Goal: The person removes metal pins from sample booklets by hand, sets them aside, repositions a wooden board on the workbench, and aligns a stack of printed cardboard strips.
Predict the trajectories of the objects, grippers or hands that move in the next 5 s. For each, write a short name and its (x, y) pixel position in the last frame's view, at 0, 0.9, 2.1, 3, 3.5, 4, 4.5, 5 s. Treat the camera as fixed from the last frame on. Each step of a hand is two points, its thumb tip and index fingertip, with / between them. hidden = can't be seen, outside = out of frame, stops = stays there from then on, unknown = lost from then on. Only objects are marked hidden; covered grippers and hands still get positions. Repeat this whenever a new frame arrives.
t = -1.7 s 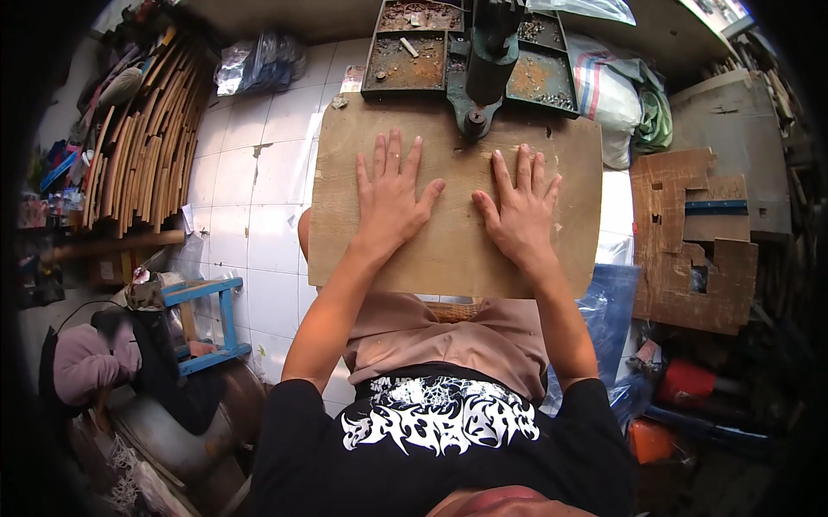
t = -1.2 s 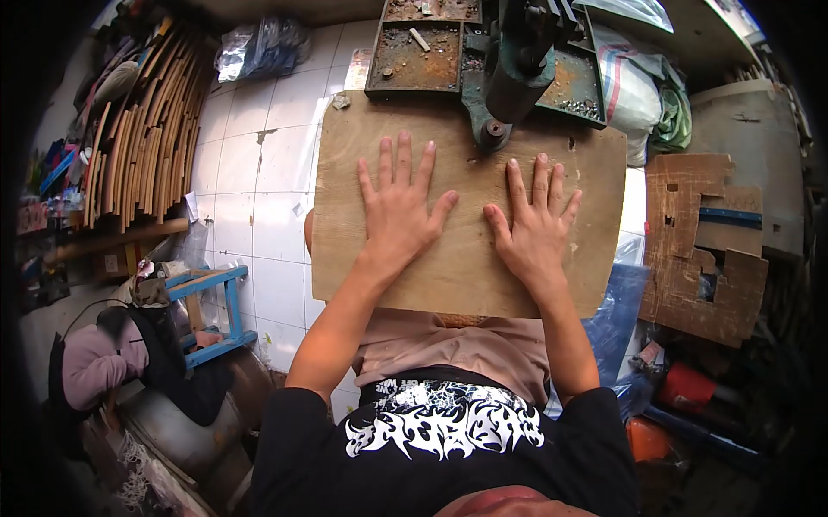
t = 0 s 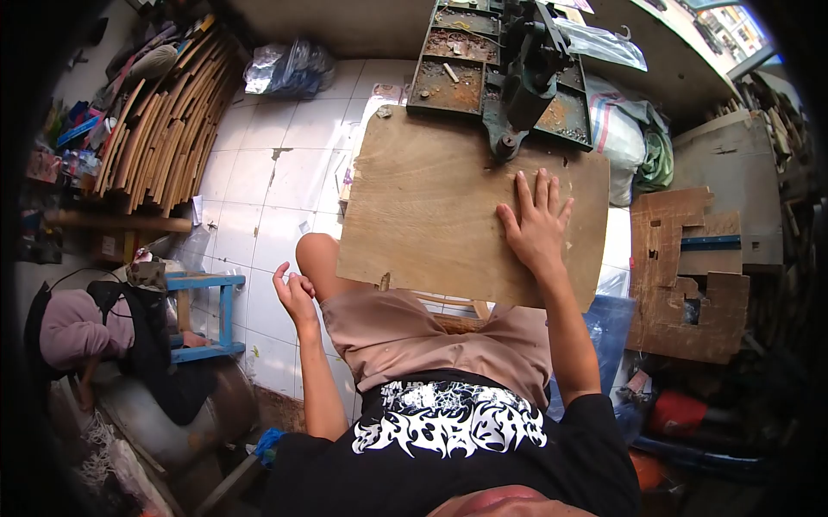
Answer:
left hand: (290, 271)/(286, 262) (355, 210)/(358, 207) (383, 167)/(376, 159) (386, 173)/(384, 167) (342, 176)/(343, 175) (339, 193)/(342, 201) (344, 190)/(348, 196) (349, 190)/(349, 197)
right hand: (503, 207)/(522, 175) (502, 206)/(521, 173) (433, 188)/(446, 164) (439, 33)/(439, 33) (420, 195)/(415, 172) (432, 220)/(431, 198) (433, 223)/(433, 207) (429, 218)/(431, 202)

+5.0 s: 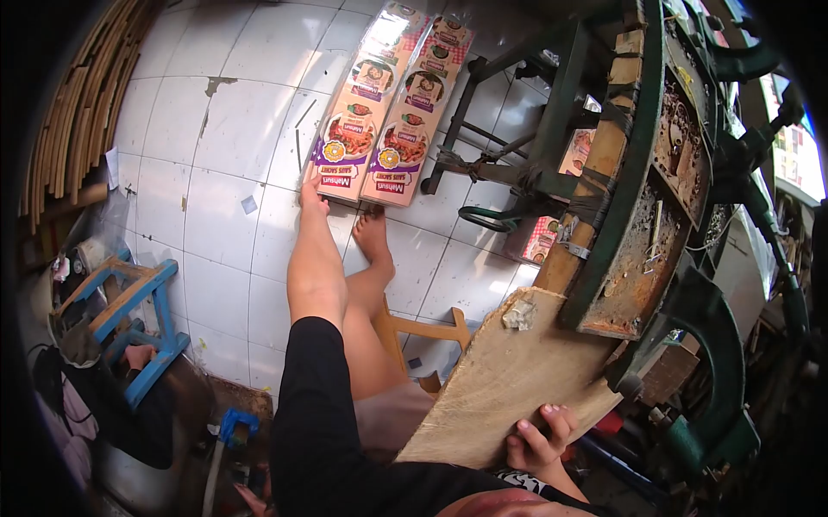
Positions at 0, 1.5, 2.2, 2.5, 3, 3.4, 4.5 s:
stack of printed cardboard strips: (365, 103) (347, 117) outside outside outside (588, 514) (595, 499)
left hand: (319, 172)/(316, 176) (305, 144)/(303, 129) outside/(257, 501) outside outside outside outside
right hand: (507, 439)/(517, 425) (518, 456)/(528, 454) (528, 471)/(536, 466) (552, 482)/(558, 474) outside/(673, 494) (648, 474)/(661, 446) (635, 436)/(640, 428)

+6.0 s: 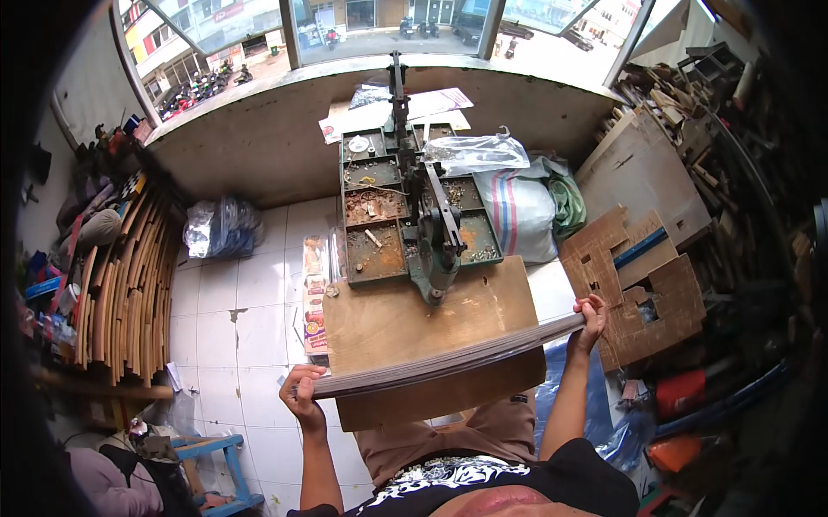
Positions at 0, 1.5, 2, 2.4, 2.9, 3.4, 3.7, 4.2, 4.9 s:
right hand: (587, 305)/(591, 295) (587, 303)/(584, 297) (588, 305)/(583, 298) (588, 304)/(583, 298) (583, 306)/(592, 297) (502, 361)/(503, 353) (503, 352)/(506, 348) (500, 342)/(506, 342) (488, 370)/(498, 341)

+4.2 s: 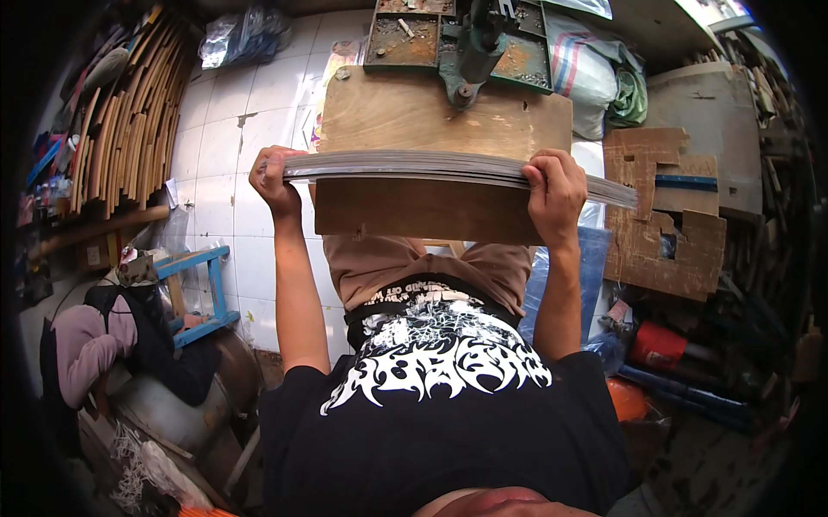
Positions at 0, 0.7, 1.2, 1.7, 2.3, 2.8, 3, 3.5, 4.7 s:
stack of printed cardboard strips: (459, 168) (463, 171) (462, 170) (463, 168) (458, 166) (471, 171) (472, 164) (452, 198) (450, 203)
left hand: (274, 155)/(291, 155) (274, 156)/(290, 157) (276, 156)/(289, 156) (275, 156)/(289, 154) (276, 156)/(289, 154) (274, 155)/(290, 155) (272, 144)/(286, 157) (302, 117)/(301, 153) (314, 168)/(276, 165)
right hand: (528, 164)/(535, 168) (502, 193)/(526, 160) (505, 190)/(524, 164) (505, 185)/(522, 164) (578, 194)/(611, 169) (650, 211)/(616, 179) (647, 205)/(617, 183) (611, 188)/(582, 199) (588, 217)/(576, 213)

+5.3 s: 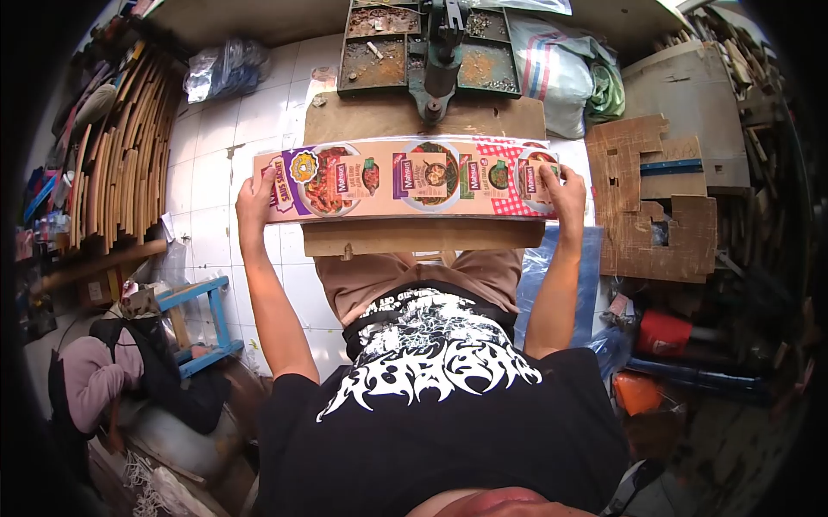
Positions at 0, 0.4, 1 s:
stack of printed cardboard strips: (409, 180) (407, 179) (413, 157)
left hand: (272, 168)/(267, 180) (271, 173)/(253, 176) (250, 199)/(241, 194)
right hand: (544, 167)/(561, 167) (546, 173)/(564, 170) (567, 197)/(581, 187)

